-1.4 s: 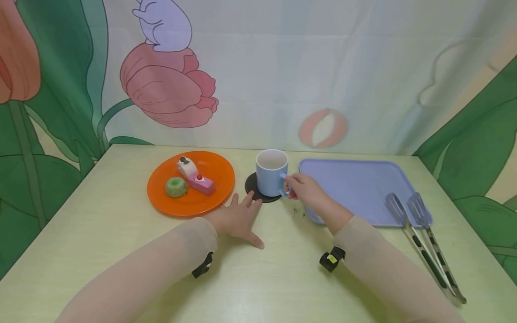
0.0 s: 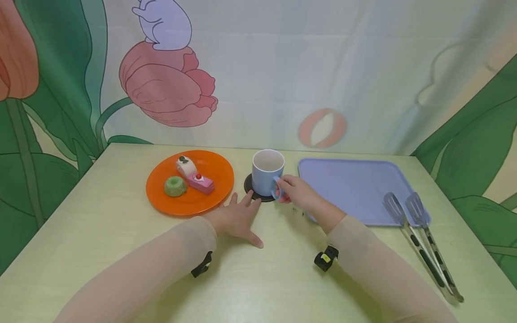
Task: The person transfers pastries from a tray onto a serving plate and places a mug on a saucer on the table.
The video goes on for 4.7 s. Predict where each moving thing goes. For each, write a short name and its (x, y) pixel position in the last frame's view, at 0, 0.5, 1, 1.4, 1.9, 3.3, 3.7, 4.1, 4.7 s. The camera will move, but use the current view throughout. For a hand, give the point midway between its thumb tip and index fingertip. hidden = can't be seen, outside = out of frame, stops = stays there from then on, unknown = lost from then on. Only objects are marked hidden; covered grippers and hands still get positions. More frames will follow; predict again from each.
right hand: (276, 183) (274, 182) (275, 183) (278, 182) (278, 182) (287, 188) (293, 193) (302, 196) unknown

